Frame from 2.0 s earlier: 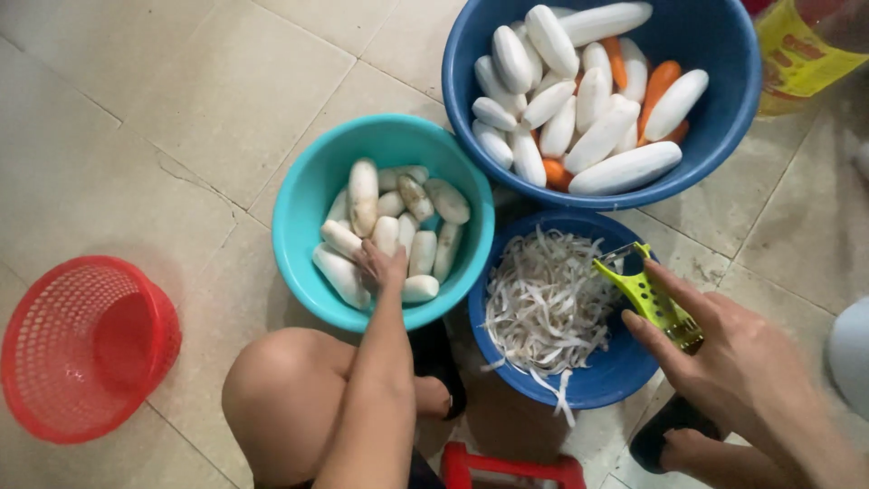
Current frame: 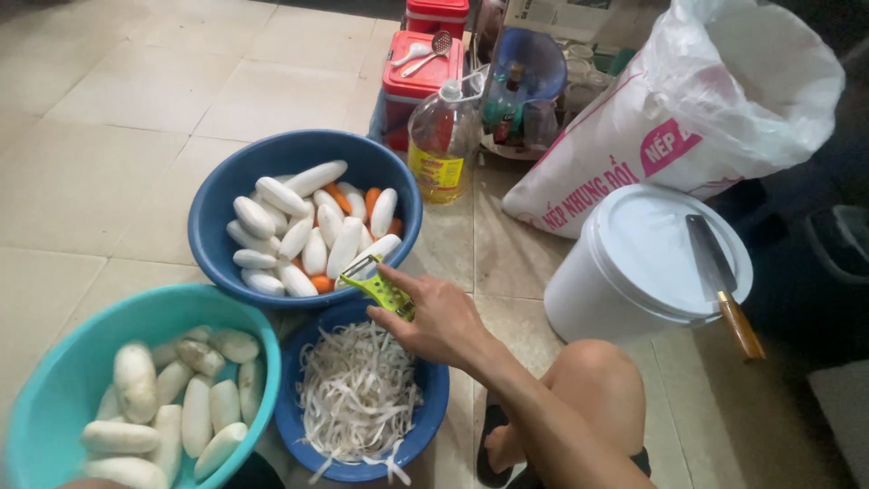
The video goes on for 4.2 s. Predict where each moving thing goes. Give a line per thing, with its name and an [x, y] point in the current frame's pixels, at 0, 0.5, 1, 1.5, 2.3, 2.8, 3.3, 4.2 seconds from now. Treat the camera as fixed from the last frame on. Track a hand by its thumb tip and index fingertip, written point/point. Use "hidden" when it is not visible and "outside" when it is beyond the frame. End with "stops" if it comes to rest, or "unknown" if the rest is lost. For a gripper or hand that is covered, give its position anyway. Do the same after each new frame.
green vegetable peeler: [382, 288] [384, 302] [369, 306] [348, 292] [317, 262] [342, 271] [363, 285] [346, 305]
thick white radish: hidden hidden hidden [15, 478] [227, 288] [238, 289] [241, 299] [226, 300]
right hand: [373, 310]/[378, 264] [378, 329]/[378, 277] [361, 335]/[364, 282] [323, 330]/[345, 251] [296, 291]/[308, 228] [330, 302]/[337, 252] [353, 317]/[350, 254] [339, 336]/[334, 275]

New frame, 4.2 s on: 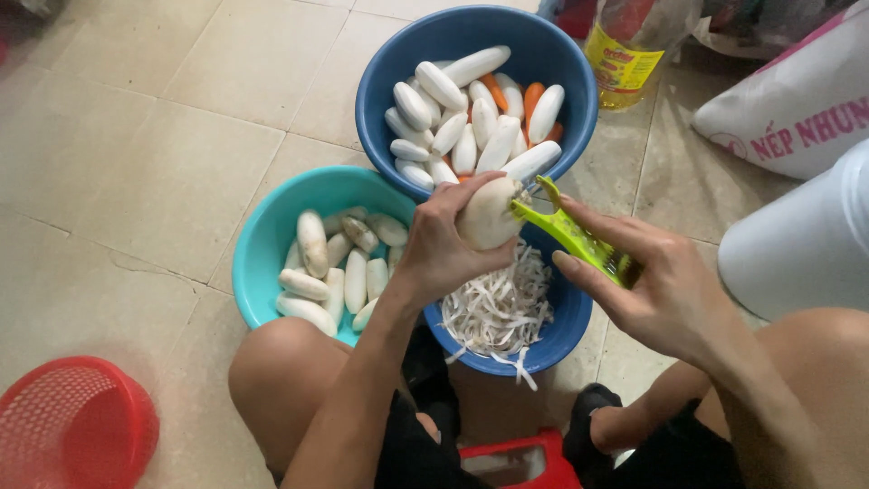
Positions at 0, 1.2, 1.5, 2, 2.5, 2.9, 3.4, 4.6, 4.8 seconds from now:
green vegetable peeler: [570, 234] [581, 239] [580, 246] [586, 245] [593, 244] [583, 250] [597, 252] [609, 256] [593, 258]
thick white radish: [489, 217] [475, 240] [479, 248] [478, 253] [483, 245] [496, 243] [488, 256] [475, 254] [477, 260]
left hand: [516, 244]/[502, 176] [499, 239]/[498, 192] [507, 258]/[511, 215] [501, 251]/[509, 206] [515, 250]/[509, 210] [523, 278]/[523, 215] [513, 285]/[528, 234] [463, 250]/[517, 231] [482, 254]/[512, 254]
right hand: [561, 267]/[558, 196] [572, 275]/[558, 199] [574, 285]/[554, 208] [584, 283]/[562, 208] [586, 281]/[566, 209] [579, 284]/[557, 210] [602, 294]/[566, 215] [608, 303]/[578, 215] [592, 302]/[564, 216]

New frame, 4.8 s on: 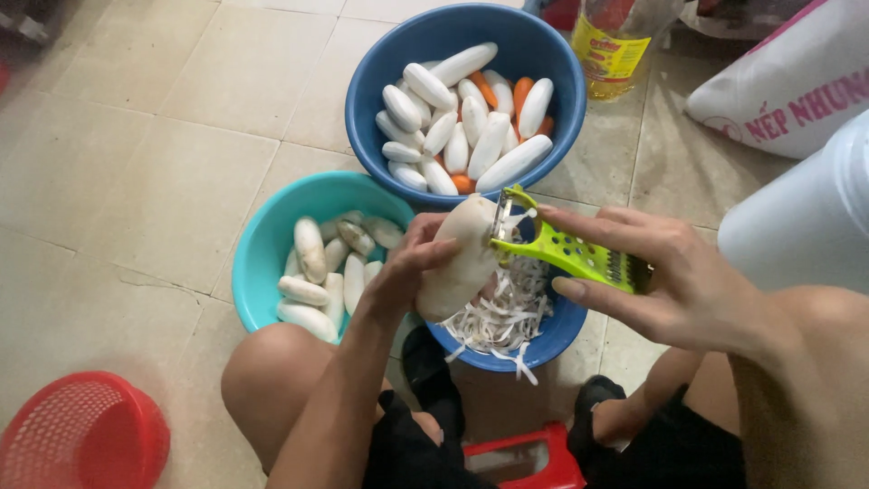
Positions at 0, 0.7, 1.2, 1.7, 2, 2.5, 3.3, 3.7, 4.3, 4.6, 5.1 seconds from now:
green vegetable peeler: [566, 249] [599, 252] [528, 239] [577, 242] [578, 244] [519, 228] [498, 254] [499, 259] [527, 219] [489, 278] [521, 223]
thick white radish: [456, 257] [384, 227] [455, 225] [445, 236] [450, 243] [468, 229] [438, 204] [420, 190] [476, 224] [416, 175] [475, 210]
left hand: [458, 250]/[493, 248] [358, 205]/[433, 199] [432, 184]/[485, 175] [421, 188]/[496, 184] [432, 200]/[503, 192] [444, 183]/[467, 178] [402, 163]/[444, 141] [381, 150]/[420, 125] [463, 175]/[483, 167] [376, 143]/[415, 138] [451, 160]/[471, 146]
right hand: [566, 293]/[536, 208] [598, 296]/[554, 211] [525, 284]/[518, 196] [593, 234]/[549, 240] [598, 228]/[552, 239] [505, 264]/[516, 191] [485, 286]/[498, 213] [486, 292]/[499, 217] [509, 246]/[526, 174] [480, 309]/[490, 239] [508, 254]/[525, 185]

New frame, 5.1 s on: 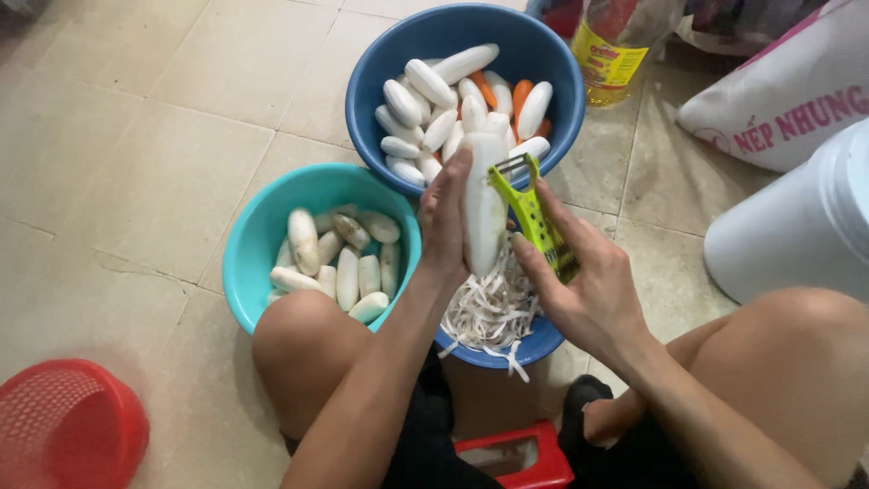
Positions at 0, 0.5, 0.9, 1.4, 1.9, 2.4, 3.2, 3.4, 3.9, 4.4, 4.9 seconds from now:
green vegetable peeler: [532, 217] [520, 231] [499, 261] [540, 208] [511, 242] [515, 237] [521, 226] [492, 272] [521, 221] [542, 205] [489, 275]
thick white radish: [483, 204] [473, 195] [420, 166] [479, 207] [462, 187] [459, 185] [475, 197] [426, 163] [474, 200] [495, 213] [410, 158]
left hand: [464, 153]/[481, 141] [454, 153]/[467, 144] [381, 128]/[428, 120] [463, 160]/[495, 174] [436, 146]/[453, 135] [430, 140]/[452, 127] [459, 155]/[469, 145] [388, 128]/[402, 116] [453, 153]/[474, 138] [483, 170]/[501, 150] [364, 125]/[395, 111]
right hand: [519, 247]/[537, 180] [507, 265]/[528, 194] [489, 290]/[503, 222] [523, 236]/[545, 168] [500, 274]/[518, 203] [502, 267]/[521, 196] [507, 261]/[528, 191] [482, 301]/[494, 233] [509, 253]/[529, 184] [527, 235]/[552, 164] [480, 304]/[492, 238]

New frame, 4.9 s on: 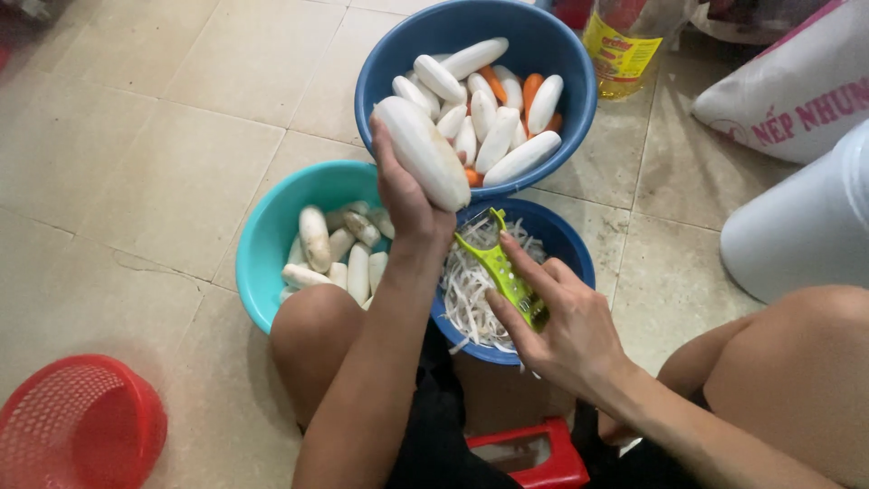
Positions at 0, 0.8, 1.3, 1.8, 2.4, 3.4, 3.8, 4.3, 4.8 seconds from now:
green vegetable peeler: [502, 270] [564, 199] [532, 234] [530, 236] [566, 199] [537, 222] [540, 222] [523, 252] [568, 197]
thick white radish: [422, 153] [512, 204] [480, 178] [469, 177] [513, 206] [485, 181] [487, 181] [440, 157] [514, 205]
left hand: [376, 120]/[407, 106] [501, 157]/[512, 139] [458, 133]/[466, 117] [438, 130]/[466, 120] [505, 160]/[520, 149] [456, 133]/[480, 127] [464, 136]/[480, 127] [408, 113]/[441, 112] [512, 157]/[517, 133]
right hand: [493, 299]/[505, 233] [547, 231]/[575, 161] [522, 267]/[542, 198] [517, 266]/[535, 198] [550, 226]/[573, 159] [525, 253]/[545, 184] [526, 256]/[547, 187] [513, 279]/[527, 211] [553, 227]/[577, 157]

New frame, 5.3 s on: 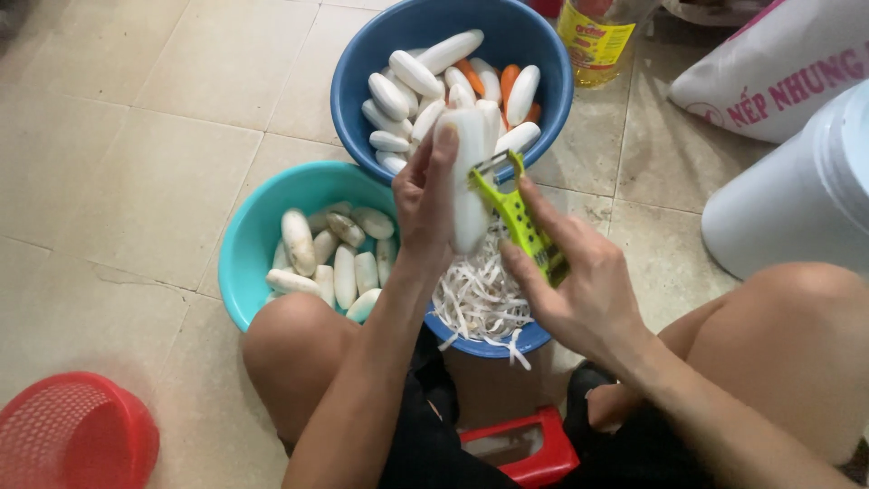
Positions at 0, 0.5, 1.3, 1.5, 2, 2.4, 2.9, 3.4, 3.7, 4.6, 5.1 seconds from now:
green vegetable peeler: [517, 216] [493, 257] [544, 195] [544, 195] [497, 248] [489, 253] [537, 194] [504, 235] [484, 269] [519, 207] [533, 192]
thick white radish: [463, 181] [408, 151] [485, 198] [482, 197] [436, 161] [402, 159] [484, 200] [451, 174] [399, 154] [463, 187] [481, 199]
left hand: [446, 132]/[456, 111] [362, 112]/[402, 105] [478, 163]/[486, 129] [478, 163]/[486, 128] [415, 130]/[426, 115] [362, 122]/[399, 116] [472, 162]/[487, 142] [434, 137]/[450, 127] [355, 118]/[382, 100] [436, 144]/[465, 127] [469, 161]/[491, 128]
right hand: [505, 252]/[524, 179] [481, 286]/[489, 216] [527, 225]/[547, 153] [527, 225]/[547, 152] [487, 277]/[501, 207] [480, 284]/[493, 212] [522, 224]/[543, 153] [495, 266]/[513, 195] [476, 292]/[485, 228] [507, 242]/[524, 167] [519, 224]/[539, 149]

